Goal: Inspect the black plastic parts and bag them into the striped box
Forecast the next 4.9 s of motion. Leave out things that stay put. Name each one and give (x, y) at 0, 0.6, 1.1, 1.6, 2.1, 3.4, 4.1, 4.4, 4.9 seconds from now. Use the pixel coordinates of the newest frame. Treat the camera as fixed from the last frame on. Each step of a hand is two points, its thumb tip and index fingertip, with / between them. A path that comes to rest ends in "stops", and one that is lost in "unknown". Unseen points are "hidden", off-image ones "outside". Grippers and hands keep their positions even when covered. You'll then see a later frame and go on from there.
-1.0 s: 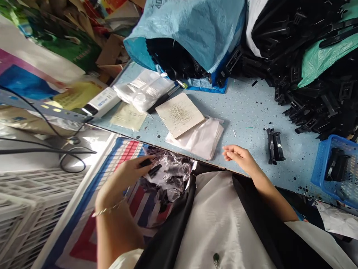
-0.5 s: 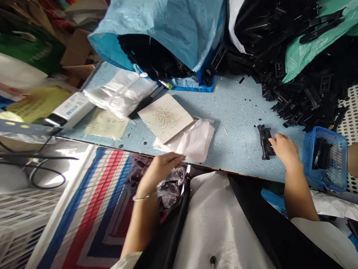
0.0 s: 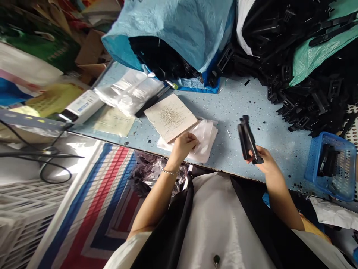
black plastic part: (248, 140) (222, 147) (226, 143) (208, 123) (212, 123) (218, 146) hidden hidden hidden
left hand: (199, 141)/(195, 142) (188, 143)/(196, 135) (198, 141)/(195, 134) (192, 140)/(188, 140) (189, 141)/(195, 140) (211, 164)/(224, 149) (156, 170)/(157, 164) (177, 168)/(179, 167) (236, 145)/(238, 141)
right hand: (249, 152)/(247, 152) (225, 155)/(222, 156) (228, 150)/(224, 151) (209, 133)/(211, 134) (212, 133)/(214, 132) (219, 152)/(220, 157) (212, 160)/(209, 158) (233, 153)/(229, 150) (292, 112)/(300, 112)

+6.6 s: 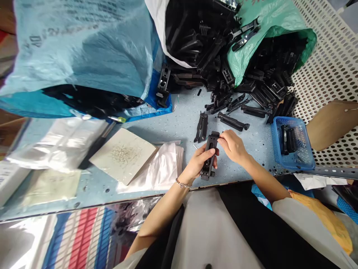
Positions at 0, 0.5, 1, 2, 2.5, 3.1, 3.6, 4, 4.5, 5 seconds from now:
black plastic part: (210, 155) (203, 153) (211, 167) stops
black plastic part: (233, 122) (233, 122) (216, 126) (201, 165) (201, 172) stops
black plastic part: (201, 127) (201, 127) (201, 127) (200, 127) (188, 144) (190, 140) (193, 169) (195, 176) (201, 152) (203, 150)
left hand: (215, 149)/(215, 149) (206, 142)/(208, 143) (215, 147)/(208, 136) (201, 154)/(201, 155) (187, 141)/(188, 131) unknown
right hand: (218, 139)/(219, 142) (202, 178)/(212, 174) (223, 133)/(223, 132) (197, 132)/(203, 127) (194, 140)/(198, 137) (197, 165)/(202, 164) (211, 167)/(214, 159) (212, 178)/(223, 166) (206, 133)/(210, 149) (207, 136)/(211, 146)

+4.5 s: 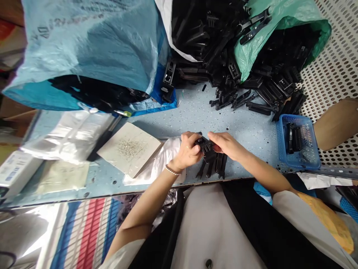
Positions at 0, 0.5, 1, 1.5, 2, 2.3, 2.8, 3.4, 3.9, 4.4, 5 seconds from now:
black plastic part: hidden hidden (226, 101) (220, 117) (209, 151) (208, 152) (191, 138) (206, 167) stops
black plastic part: hidden hidden hidden hidden (223, 102) (223, 102) (223, 102) (213, 102) (206, 151) (192, 151) (192, 168)
left hand: (209, 152)/(204, 133) (209, 156)/(198, 131) (202, 151)/(200, 154) (196, 137)/(202, 137) (214, 143)/(217, 146) (208, 140)/(219, 142) (194, 144)/(182, 132) (204, 148)/(193, 134) (210, 141)/(212, 146) (196, 148)/(196, 147) (196, 152)/(205, 155)
right hand: (212, 129)/(215, 145) (212, 132)/(216, 142) (230, 108)/(227, 97) unknown

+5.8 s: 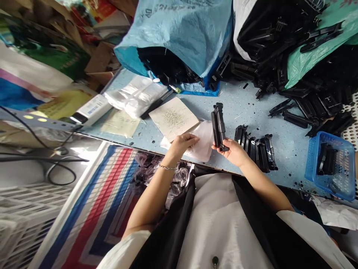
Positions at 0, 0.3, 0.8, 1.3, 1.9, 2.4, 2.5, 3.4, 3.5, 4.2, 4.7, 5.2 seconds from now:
black plastic part: (241, 140) (241, 140) (241, 140) (241, 140) (238, 142) (221, 122) (214, 121) (213, 146) (209, 150) (226, 159) (209, 146) hidden
black plastic part: (219, 127) (200, 126) (210, 147) (203, 146) hidden hidden hidden hidden hidden hidden hidden hidden
left hand: (200, 139)/(196, 142) (200, 141)/(193, 142) (188, 141)/(194, 130) (208, 173)/(221, 159) (181, 154)/(183, 153) (201, 137)/(199, 138) (199, 138)/(197, 137) (188, 138)/(195, 129) (192, 142)/(199, 129) (195, 143)/(198, 128) (214, 174)/(223, 160) (172, 158)/(174, 156)
right hand: (222, 141)/(218, 141) (209, 138)/(207, 139) (222, 154)/(213, 161) (209, 173)/(204, 161) (243, 128)/(234, 130) (221, 137)/(218, 139) (215, 136)/(213, 138) (218, 159)/(214, 160) (220, 161)/(213, 162) (229, 167)/(226, 173) (216, 164)/(213, 162) (249, 152)/(253, 153)

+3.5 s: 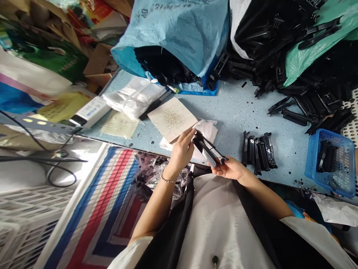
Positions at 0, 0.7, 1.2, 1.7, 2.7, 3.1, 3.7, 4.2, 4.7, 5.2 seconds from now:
black plastic part: (260, 154) (260, 154) (260, 154) (260, 154) (260, 154) (260, 154) (260, 155) (242, 146) (210, 117) (210, 120)
black plastic part: (209, 149) (226, 159) (209, 147) hidden hidden hidden hidden hidden hidden hidden
black plastic part: (248, 150) (248, 150) (248, 150) (248, 149) (215, 139) (210, 143) hidden hidden hidden hidden
small clear plastic bag: hidden hidden hidden hidden (199, 138) (208, 139) hidden hidden hidden hidden
left hand: (191, 142)/(198, 129) (195, 143)/(197, 128) (213, 174)/(222, 159) (172, 158)/(174, 156) (186, 141)/(193, 132) (215, 166)/(226, 153) (165, 162)/(165, 162) (202, 140)/(200, 142) (199, 140)/(194, 139) (191, 136)/(194, 134)
right hand: (220, 160)/(213, 162) (229, 166)/(226, 172) (215, 164)/(213, 161) (249, 151)/(253, 152) (215, 146)/(213, 147) (213, 152)/(213, 155) (265, 159)/(269, 160) (246, 154)/(244, 150) (212, 128)/(213, 129) (213, 130)/(214, 129)

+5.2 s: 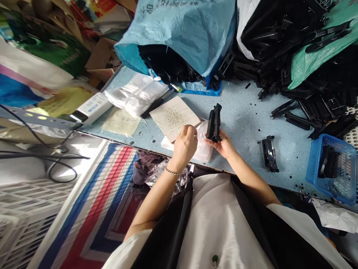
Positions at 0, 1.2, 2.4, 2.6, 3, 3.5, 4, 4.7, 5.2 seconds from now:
black plastic part: (270, 153) (270, 153) (270, 153) (270, 153) (270, 153) (273, 150) (274, 146) (274, 147) (221, 165)
black plastic part: (214, 123) (220, 146) hidden hidden hidden hidden hidden hidden hidden
small clear plastic bag: hidden (218, 123) (227, 126) (229, 126) (227, 136) (242, 148) (241, 145) (266, 142) (220, 159)
left hand: (193, 137)/(195, 136) (205, 153)/(215, 137) (163, 169)/(162, 170) (188, 166)/(189, 165) (228, 133)/(224, 137) (230, 140)/(235, 143) (229, 140)/(238, 134) (248, 159)/(269, 148) (224, 170)/(227, 159)
right hand: (215, 132)/(216, 131) (223, 148)/(220, 150) (232, 127)/(233, 127) (230, 127)/(234, 125) (231, 139)/(236, 133) (264, 148)/(271, 144) (268, 154)/(270, 149) (264, 154)/(261, 152) (234, 163)/(233, 168)

